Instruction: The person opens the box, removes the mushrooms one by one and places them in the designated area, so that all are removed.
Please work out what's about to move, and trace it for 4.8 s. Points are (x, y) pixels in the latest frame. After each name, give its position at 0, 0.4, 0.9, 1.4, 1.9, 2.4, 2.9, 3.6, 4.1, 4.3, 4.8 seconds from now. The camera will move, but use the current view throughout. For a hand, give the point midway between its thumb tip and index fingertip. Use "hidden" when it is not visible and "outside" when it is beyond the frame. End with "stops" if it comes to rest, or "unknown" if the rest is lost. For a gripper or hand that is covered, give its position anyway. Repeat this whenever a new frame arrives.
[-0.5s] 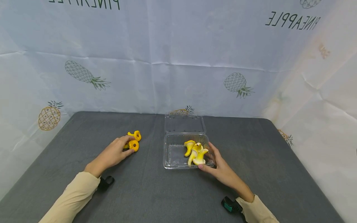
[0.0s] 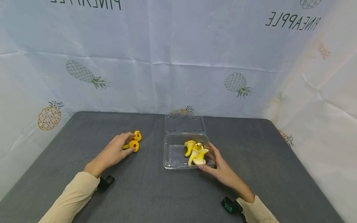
left hand: (133, 143) (136, 142) (147, 142) (157, 142) (169, 144) (179, 148) (187, 152) (194, 155) (194, 156) (192, 155) (192, 153)

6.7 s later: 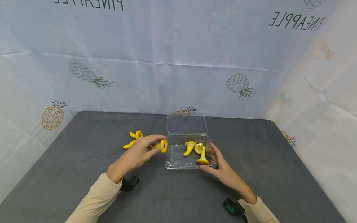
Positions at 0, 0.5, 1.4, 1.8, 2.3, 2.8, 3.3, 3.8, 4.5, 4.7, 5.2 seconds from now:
yellow chanterelle mushroom: (161, 146) (153, 151) (133, 153) (130, 154) stops
left hand: (162, 147) (154, 152) (132, 154) (129, 155) (129, 157) (127, 156) (126, 152) (133, 150) (149, 151) (155, 150) (171, 147)

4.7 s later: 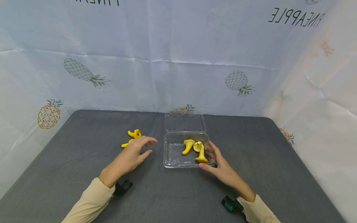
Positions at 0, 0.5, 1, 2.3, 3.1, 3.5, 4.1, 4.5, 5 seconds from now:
yellow chanterelle mushroom: (188, 146) (188, 146) (188, 146) (190, 146) (186, 151) (186, 151) (183, 147) (170, 143) (154, 140)
left hand: (153, 149) (170, 146) (181, 144) (189, 148) (190, 154) (189, 154) (187, 151) (174, 146) (157, 143)

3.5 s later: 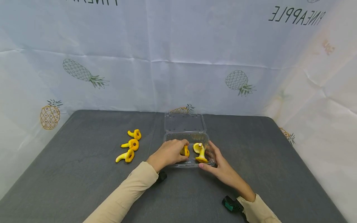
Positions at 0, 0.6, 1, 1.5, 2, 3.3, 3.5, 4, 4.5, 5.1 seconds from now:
yellow chanterelle mushroom: (186, 151) (183, 148) (170, 144) (153, 141) (140, 136) (120, 130) stops
left hand: (189, 154) (187, 151) (174, 147) (157, 143) (141, 137) (121, 132) stops

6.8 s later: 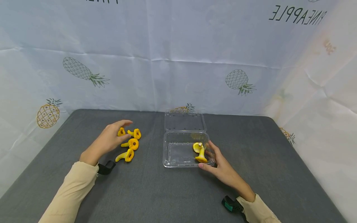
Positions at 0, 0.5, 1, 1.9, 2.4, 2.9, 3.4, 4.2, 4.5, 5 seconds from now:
yellow chanterelle mushroom: (197, 147) (197, 147) (197, 147) (197, 147) (197, 147) (197, 147) (197, 147) (197, 147) (193, 146) (188, 148)
left hand: (129, 130) (137, 131) (149, 134) (176, 142) (186, 146) (193, 148) (199, 150) (195, 151) (191, 148) (190, 151)

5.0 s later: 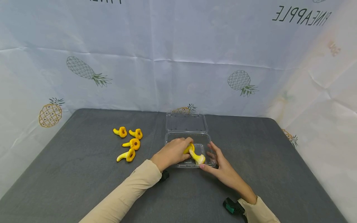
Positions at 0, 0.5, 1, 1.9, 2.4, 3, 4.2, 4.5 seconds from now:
yellow chanterelle mushroom: (190, 148) (187, 150) (188, 149) (179, 145) (171, 145) (157, 144) (127, 132) (122, 134)
left hand: (192, 151) (190, 152) (192, 152) (183, 148) (175, 147) (161, 146) (129, 134) (123, 135)

